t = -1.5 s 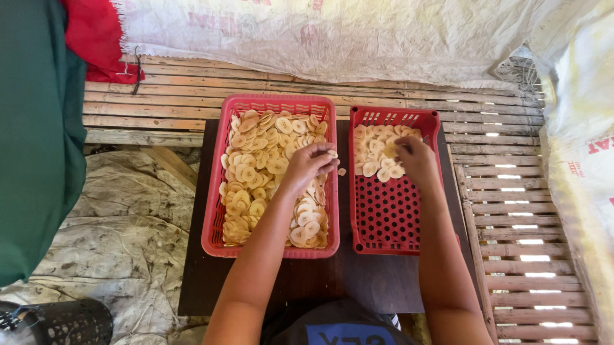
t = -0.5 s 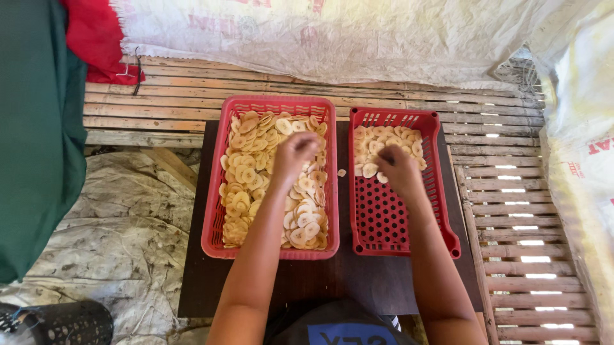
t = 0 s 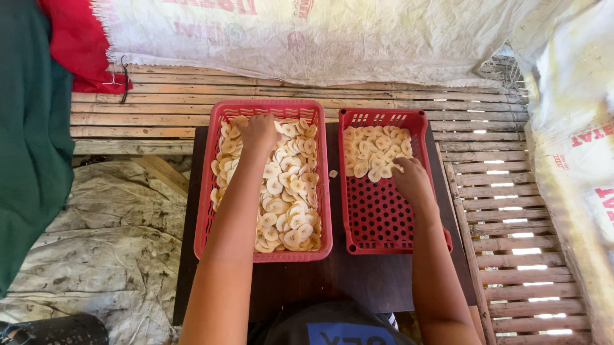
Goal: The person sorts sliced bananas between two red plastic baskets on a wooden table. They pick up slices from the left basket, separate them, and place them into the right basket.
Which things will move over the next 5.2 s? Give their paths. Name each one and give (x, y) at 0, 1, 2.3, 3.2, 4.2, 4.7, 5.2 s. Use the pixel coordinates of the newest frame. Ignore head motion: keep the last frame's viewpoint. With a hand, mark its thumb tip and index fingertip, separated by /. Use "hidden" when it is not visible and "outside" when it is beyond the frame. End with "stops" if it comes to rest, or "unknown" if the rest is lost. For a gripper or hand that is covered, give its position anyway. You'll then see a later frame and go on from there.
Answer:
banana slice: hidden (325, 147) (385, 147) hidden hidden hidden hidden
left hand: (279, 135)/(272, 118) (322, 147)/(326, 144) (328, 152)/(331, 149) (295, 153)/(294, 139) (296, 140)/(297, 127) (212, 98)/(189, 99) (198, 103)/(184, 99)
right hand: (395, 168)/(398, 158) (362, 152)/(357, 149) (388, 145)/(388, 140) (359, 155)/(357, 152) (322, 145)/(321, 136) (356, 111)/(361, 89) (357, 113)/(360, 90)

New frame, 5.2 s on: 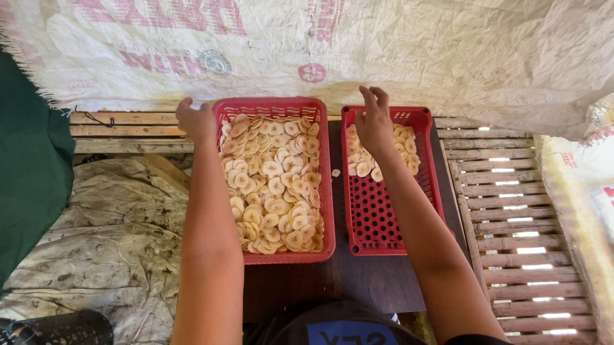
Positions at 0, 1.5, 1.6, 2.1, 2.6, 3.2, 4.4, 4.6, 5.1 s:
banana slice: hidden (345, 127) (356, 128) (367, 144) hidden hidden hidden hidden hidden
banana slice: hidden (330, 125) (331, 123) (336, 139) (392, 161) hidden hidden hidden hidden
handful of banana slices: hidden hidden hidden hidden hidden hidden hidden (314, 111) (313, 126)
left hand: (202, 102)/(189, 97) (338, 129)/(339, 128) (333, 127)/(337, 126) (330, 140)/(330, 136) (309, 126)/(307, 115) (307, 130)/(299, 111) (307, 122)/(307, 123) (312, 109)/(309, 106) (304, 125)/(310, 136)
right hand: (360, 112)/(363, 89) (348, 125)/(346, 121) (364, 130)/(361, 126) (365, 147)/(364, 143) (392, 160)/(391, 157) (385, 162)/(382, 159) (355, 167)/(352, 163) (359, 159)/(356, 156) (318, 131)/(317, 128)

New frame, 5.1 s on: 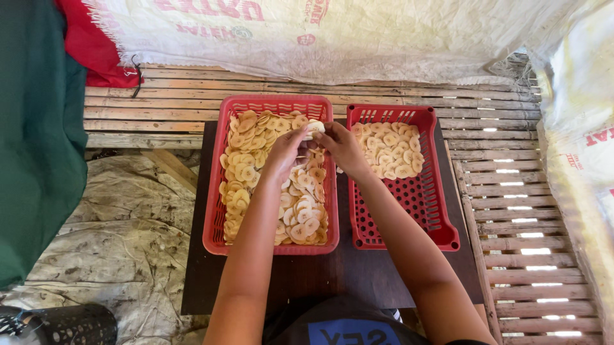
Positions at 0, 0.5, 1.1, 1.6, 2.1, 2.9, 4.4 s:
handful of banana slices: (314, 128) (313, 133) (311, 140) (306, 139) (295, 133) (309, 143) (308, 141)
banana slice: hidden hidden hidden (352, 131) (366, 145) hidden hidden
left hand: (305, 128)/(311, 138) (310, 135)/(309, 130) (311, 134)/(319, 143) (301, 136)/(306, 136) (291, 130)/(295, 132) (302, 134)/(306, 139) (315, 145)/(313, 140)
right hand: (319, 134)/(318, 131) (321, 134)/(320, 136) (310, 144)/(312, 129) (351, 127)/(349, 124) (364, 141)/(365, 139) (331, 136)/(331, 130) (326, 148)/(325, 131)

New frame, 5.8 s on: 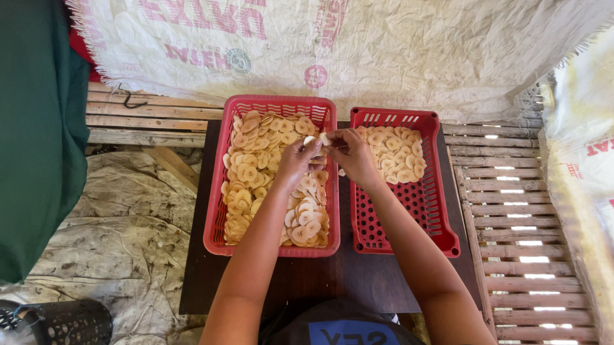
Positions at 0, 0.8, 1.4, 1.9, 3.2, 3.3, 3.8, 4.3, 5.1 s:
handful of banana slices: (313, 142) (312, 143) (315, 152) (300, 79) hidden hidden hidden hidden hidden
banana slice: hidden (326, 141) (332, 152) (348, 149) hidden hidden hidden hidden hidden
pale banana slice: hidden hidden hidden (333, 144) (333, 144) (333, 144) (333, 144) (333, 144) (370, 159)
left hand: (317, 142)/(322, 146) (317, 142)/(321, 145) (324, 155)/(324, 156) (299, 80)/(294, 48) (278, 69)/(286, 46) (272, 74)/(279, 52) (265, 101)/(266, 96) (265, 92)/(267, 94) (263, 87)/(265, 91)
right hand: (327, 149)/(330, 137) (336, 142)/(335, 141) (338, 145)/(337, 146) (351, 144)/(353, 145) (397, 100)/(396, 98) (391, 102)/(392, 100) (387, 96)/(387, 99) (393, 103)/(397, 112) (372, 159)/(365, 153)

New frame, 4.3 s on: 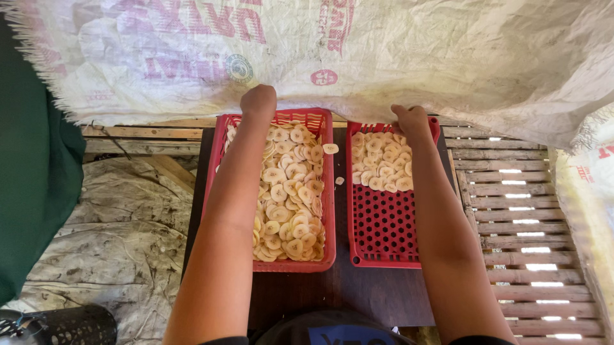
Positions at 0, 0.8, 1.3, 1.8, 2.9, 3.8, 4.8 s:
pale banana slice: (330, 149) (370, 164) hidden hidden hidden hidden hidden
left hand: (266, 97)/(267, 99) (263, 93)/(265, 97) (260, 92)/(263, 97) (259, 94)/(261, 98) (258, 94)/(259, 98) (308, 89)/(307, 90) (341, 139)/(348, 129)
right hand: (393, 108)/(397, 117) (373, 164)/(365, 158) (338, 148)/(336, 145) (307, 139)/(308, 134) (373, 178)/(377, 176) (362, 179)/(366, 174) (356, 138)/(352, 135)

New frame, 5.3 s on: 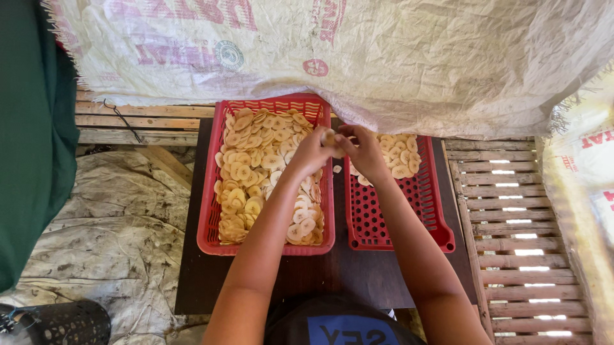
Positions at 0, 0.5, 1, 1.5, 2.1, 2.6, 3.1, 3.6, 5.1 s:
small stack of banana slices: (331, 140) (337, 148) (319, 136) (339, 143) (337, 139) (334, 140) (336, 140) (332, 144) (338, 140)
banana slice: hidden (373, 138) (387, 178) hidden hidden hidden hidden hidden hidden
left hand: (336, 149)/(334, 140) (337, 146)/(338, 136) (319, 133)/(319, 125) (333, 145)/(335, 135) (329, 141)/(334, 128) (329, 140)/(332, 131) (336, 148)/(334, 132) (326, 147)/(334, 132) (334, 143)/(337, 144)
right hand: (338, 137)/(340, 129) (379, 136)/(381, 132) (390, 173)/(388, 170) (352, 144)/(349, 139) (341, 146)/(343, 135) (337, 148)/(339, 133) (348, 144)/(343, 142) (409, 162)/(405, 160) (361, 138)/(358, 136)

